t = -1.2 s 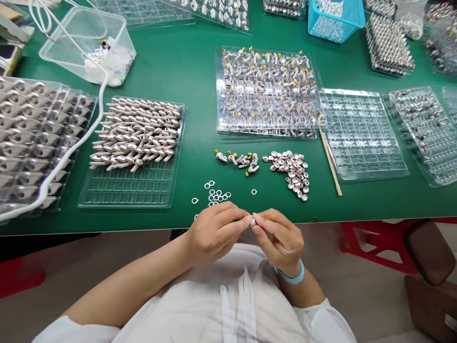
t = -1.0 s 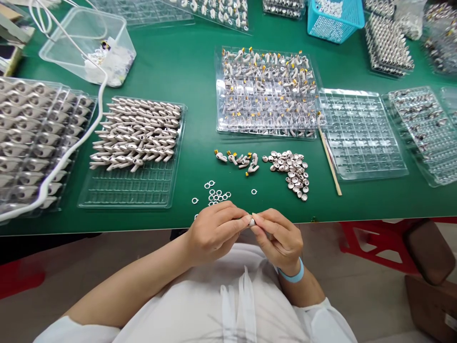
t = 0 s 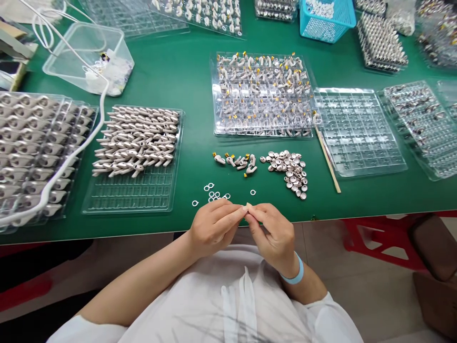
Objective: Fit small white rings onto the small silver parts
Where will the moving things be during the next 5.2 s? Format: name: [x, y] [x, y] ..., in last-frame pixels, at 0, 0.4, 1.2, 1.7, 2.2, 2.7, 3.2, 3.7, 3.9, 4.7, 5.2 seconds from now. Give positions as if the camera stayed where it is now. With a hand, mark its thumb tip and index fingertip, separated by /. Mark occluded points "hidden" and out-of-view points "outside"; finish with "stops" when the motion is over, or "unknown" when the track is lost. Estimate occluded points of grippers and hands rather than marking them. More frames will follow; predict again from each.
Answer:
silver earbud-shaped part: [248, 209] [246, 211] [247, 214] [249, 212] [251, 214] [250, 212] [248, 209] [248, 208] [248, 208] [195, 210] [119, 178]
left hand: [238, 217]/[250, 212] [239, 217]/[250, 212] [242, 218]/[249, 216] [242, 217]/[250, 216] [243, 216]/[251, 220] [243, 217]/[252, 221] [241, 214]/[251, 217] [241, 213]/[250, 215] [241, 213]/[249, 218] [209, 203]/[210, 202] [128, 181]/[133, 178]
right hand: [252, 218]/[244, 208] [250, 218]/[248, 203] [252, 220]/[243, 209] [252, 221]/[244, 206] [252, 221]/[245, 207] [253, 221]/[246, 208] [251, 217]/[244, 208] [251, 218]/[243, 206] [252, 217]/[243, 207] [258, 208]/[250, 195] [255, 209]/[246, 199]

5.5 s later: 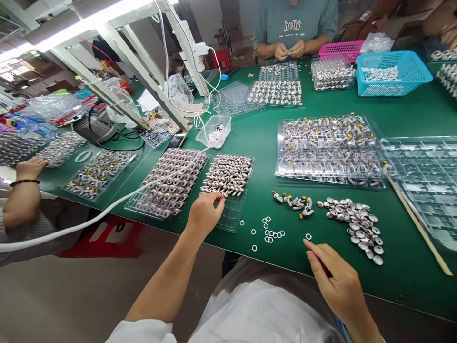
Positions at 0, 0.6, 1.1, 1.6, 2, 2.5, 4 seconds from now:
silver part with yellow tab: [278, 197] [278, 197] [286, 200] [307, 251] [316, 254] [316, 252] [318, 261]
left hand: [223, 200]/[224, 199] [247, 200]/[248, 194] [278, 203]/[280, 205] [302, 250]/[307, 256] [312, 267]/[313, 249] [311, 256]/[308, 249] [310, 263]/[316, 262]
right hand: [312, 257]/[303, 242] [312, 257]/[302, 244] [311, 259]/[303, 243] [312, 260]/[308, 252] [327, 257]/[325, 255] [328, 258]/[325, 255] [319, 269]/[315, 261]

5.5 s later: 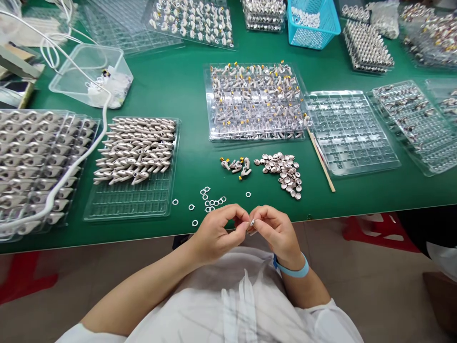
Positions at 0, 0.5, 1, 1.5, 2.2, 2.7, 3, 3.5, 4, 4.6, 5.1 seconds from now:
silver part with yellow tab: [252, 224] [260, 232] [272, 234] [274, 233] [252, 218] [243, 224] [250, 213] [248, 215] stops
round silver cap: hidden hidden hidden hidden [247, 201] [236, 219] [241, 215] stops
left hand: [245, 222]/[248, 229] [218, 197]/[222, 200] [278, 188]/[278, 191] [282, 185]/[280, 188] [245, 207]/[250, 196] [241, 219]/[248, 213] [243, 220]/[242, 213] [243, 218]/[244, 214] [245, 217]/[245, 216] [245, 218]/[245, 217] [242, 221]/[246, 216]
right hand: [255, 222]/[254, 227] [261, 226]/[263, 233] [274, 229]/[274, 234] [276, 228]/[276, 234] [258, 222]/[256, 226] [251, 227]/[246, 231] [256, 214]/[256, 221] [252, 216]/[253, 222] stops

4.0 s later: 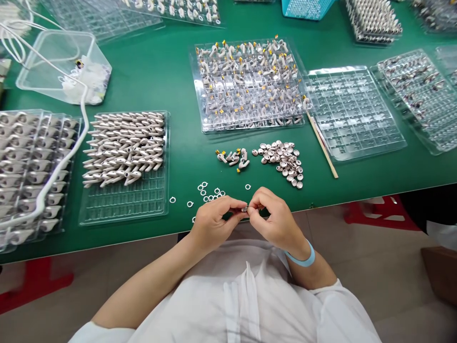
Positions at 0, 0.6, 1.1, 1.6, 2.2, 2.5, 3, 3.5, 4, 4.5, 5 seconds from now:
right hand: [253, 210]/[255, 217] [253, 211]/[256, 218] [251, 212]/[255, 217] [251, 217]/[256, 222] [251, 212]/[250, 201] [251, 211]/[248, 195] [250, 210]/[248, 196] [251, 212]/[248, 200] [253, 212]/[251, 205] stops

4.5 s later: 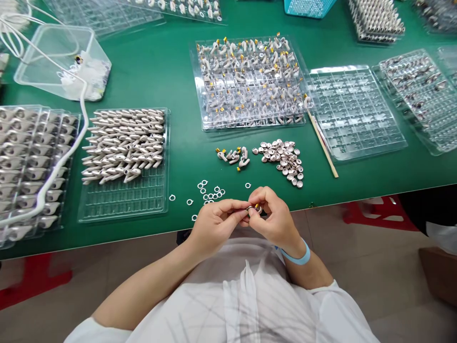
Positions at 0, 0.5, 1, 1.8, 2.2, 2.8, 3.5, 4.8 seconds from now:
right hand: [250, 212]/[254, 207] [249, 211]/[251, 207] [259, 207]/[257, 195] [255, 212]/[253, 195] [260, 212]/[260, 196] [255, 215]/[258, 196] [253, 206]/[252, 208] [255, 208]/[254, 213]

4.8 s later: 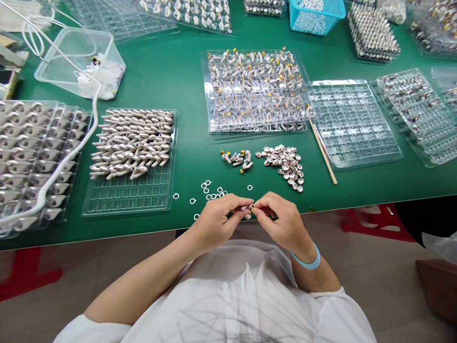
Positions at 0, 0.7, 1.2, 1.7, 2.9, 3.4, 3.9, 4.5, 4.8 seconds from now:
silver part with yellow tab: [248, 213] [245, 222] [246, 223] [248, 224] [261, 217] [264, 202] [258, 206] stops
round silver cap: [250, 207] [250, 214] [249, 212] [251, 211] [259, 209] [264, 200] [258, 206] [254, 206] [255, 203]
left hand: [247, 209]/[256, 205] [249, 216]/[256, 216] [256, 217]/[252, 219] [258, 215]/[254, 219] [258, 218]/[259, 197] [259, 212]/[262, 204] [249, 208]/[257, 204] [251, 206]/[254, 203] [252, 206]/[255, 203]
right hand: [257, 209]/[256, 214] [256, 213]/[254, 217] [258, 216]/[250, 217] [260, 215]/[253, 218] [262, 210]/[264, 212] [262, 204]/[260, 205] stops

